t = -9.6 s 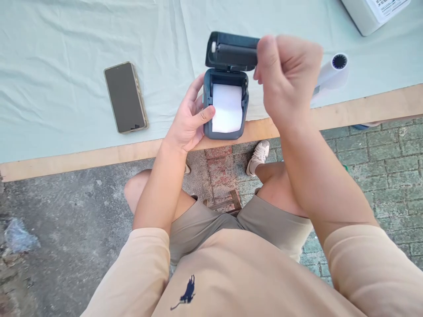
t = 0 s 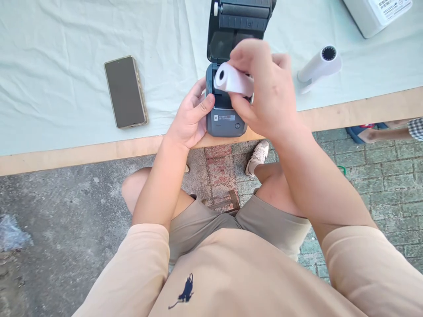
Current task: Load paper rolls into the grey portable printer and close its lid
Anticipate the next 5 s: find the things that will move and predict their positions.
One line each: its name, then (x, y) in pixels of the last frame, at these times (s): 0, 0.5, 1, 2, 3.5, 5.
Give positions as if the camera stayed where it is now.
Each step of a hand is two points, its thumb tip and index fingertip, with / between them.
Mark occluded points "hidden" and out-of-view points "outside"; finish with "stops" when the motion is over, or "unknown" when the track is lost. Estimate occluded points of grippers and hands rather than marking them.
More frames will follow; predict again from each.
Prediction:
white paper roll with small core: (233, 80) (231, 89) (226, 98) (231, 118) (234, 96) (281, 67)
left hand: (219, 97)/(219, 78) (213, 90)/(222, 79) (223, 102)/(222, 81) (217, 95)/(229, 82) (223, 103)/(224, 77) (221, 99)/(222, 79)
right hand: (240, 99)/(223, 70) (245, 100)/(229, 87) (226, 109)/(228, 120) (225, 108)/(236, 58) (246, 92)/(230, 82) (310, 78)/(348, 44)

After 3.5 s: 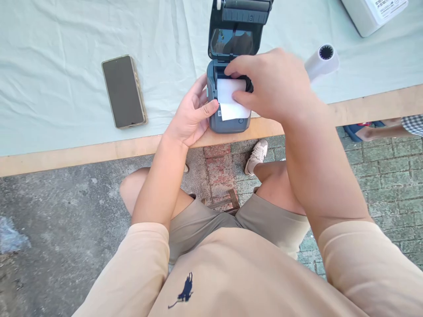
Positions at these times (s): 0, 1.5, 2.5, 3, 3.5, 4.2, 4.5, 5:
grey portable printer: (229, 90) (230, 89) (229, 94) (227, 91) (231, 91) (230, 99) (230, 98) (231, 94)
white paper roll with small core: (232, 95) (279, 66) stops
white paper roll with wide black core: (321, 63) (320, 62) (232, 83) (226, 95) (232, 100) (234, 117) (234, 117) (232, 110)
left hand: (222, 102)/(222, 76) (220, 98)/(221, 78) (223, 103)/(220, 76) (215, 93)/(223, 78) (227, 118)/(222, 78) (228, 118)/(225, 78) (210, 84)/(221, 74) (205, 79)/(218, 72)
right hand: (245, 91)/(228, 82) (307, 77)/(345, 44) (236, 92)/(232, 83) (220, 105)/(228, 115) (265, 65)/(269, 53) (229, 97)/(239, 58) (231, 94)/(239, 56) (234, 91)/(253, 63)

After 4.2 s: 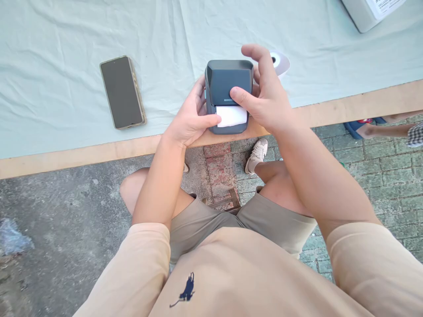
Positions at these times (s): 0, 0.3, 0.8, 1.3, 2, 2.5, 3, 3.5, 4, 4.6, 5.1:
grey portable printer: (228, 97) (229, 96) (229, 92) (229, 86) (228, 88) (230, 88) (229, 87) (229, 87) (225, 86) (229, 44) (229, 44)
white paper roll with small core: (277, 64) (277, 64) (277, 64) (277, 64) (277, 64) (277, 64) (277, 64) (275, 51) hidden hidden hidden
white paper roll with wide black core: (231, 115) (232, 115) (230, 108) (231, 93) (359, 29) (332, 49) stops
left hand: (226, 116)/(222, 76) (207, 83)/(219, 72) (203, 78)/(216, 70) (221, 100)/(219, 73) (220, 99)/(218, 72) (216, 103)/(218, 73) (217, 109)/(219, 76) (219, 101)/(219, 78) (220, 95)/(213, 82) (249, 100)/(250, 62) (238, 105)/(224, 101)
right hand: (228, 95)/(236, 56) (230, 92)/(237, 54) (232, 89)/(250, 60) (225, 92)/(229, 82) (335, 43)/(353, 27) (330, 60)/(361, 10) (262, 64)/(282, 34) (263, 72)/(280, 43) (261, 60)/(273, 18) (239, 91)/(239, 66) (255, 68)/(260, 39)

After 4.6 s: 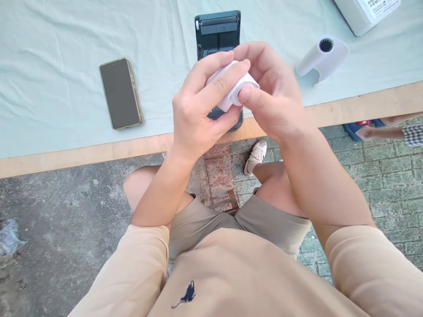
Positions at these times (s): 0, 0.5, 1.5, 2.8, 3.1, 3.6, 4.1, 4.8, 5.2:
grey portable printer: (219, 48) (219, 48) (219, 48) (219, 48) (219, 48) (219, 48) (221, 90) stops
white paper roll with small core: hidden hidden hidden (216, 101) hidden hidden (241, 74) (252, 46) (270, 38)
left hand: (243, 103)/(244, 66) (233, 107)/(219, 103) (217, 98)/(217, 74) (221, 71)/(222, 81) (249, 72)/(224, 73) (235, 78)/(212, 72) (206, 85)/(200, 110) (210, 73)/(207, 75) (206, 74)/(207, 80)
right hand: (230, 94)/(231, 69) (246, 72)/(252, 44) (221, 90)/(232, 97) (221, 114)/(218, 92) (224, 100)/(210, 93) (221, 107)/(222, 88) (241, 80)/(243, 70) (270, 50)/(261, 24) (254, 61)/(257, 35)

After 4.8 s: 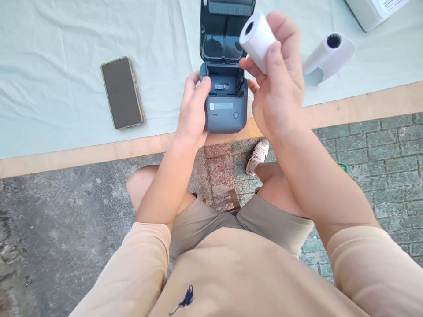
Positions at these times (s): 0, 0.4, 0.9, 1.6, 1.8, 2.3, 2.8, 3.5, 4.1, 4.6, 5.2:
grey portable printer: (224, 91) (223, 90) (226, 92) (225, 90) (227, 90) (228, 95) (227, 100) (227, 89) (233, 91) (230, 88) (230, 88)
white paper roll with small core: (259, 41) (274, 34) (229, 79) (227, 95) (227, 96) (229, 104) (228, 117) (229, 92) (233, 99) (301, 61) (266, 65)
left hand: (212, 70)/(209, 73) (209, 72)/(209, 77) (215, 76)/(212, 74) (214, 79)/(211, 76) (225, 99)/(212, 75) (224, 126)/(200, 62) (206, 80)/(213, 72) (216, 87)/(222, 78) (227, 97)/(226, 81) (222, 92)/(221, 82) (225, 98)/(221, 82)
right hand: (275, 46)/(266, 18) (258, 58)/(262, 30) (231, 92)/(225, 84) (228, 96)/(226, 116) (226, 103)/(230, 111) outside/(274, 4) (227, 100)/(229, 56) (246, 56)/(261, 62) (242, 96)/(228, 92) (306, 51)/(278, 44) (264, 84)/(271, 43)

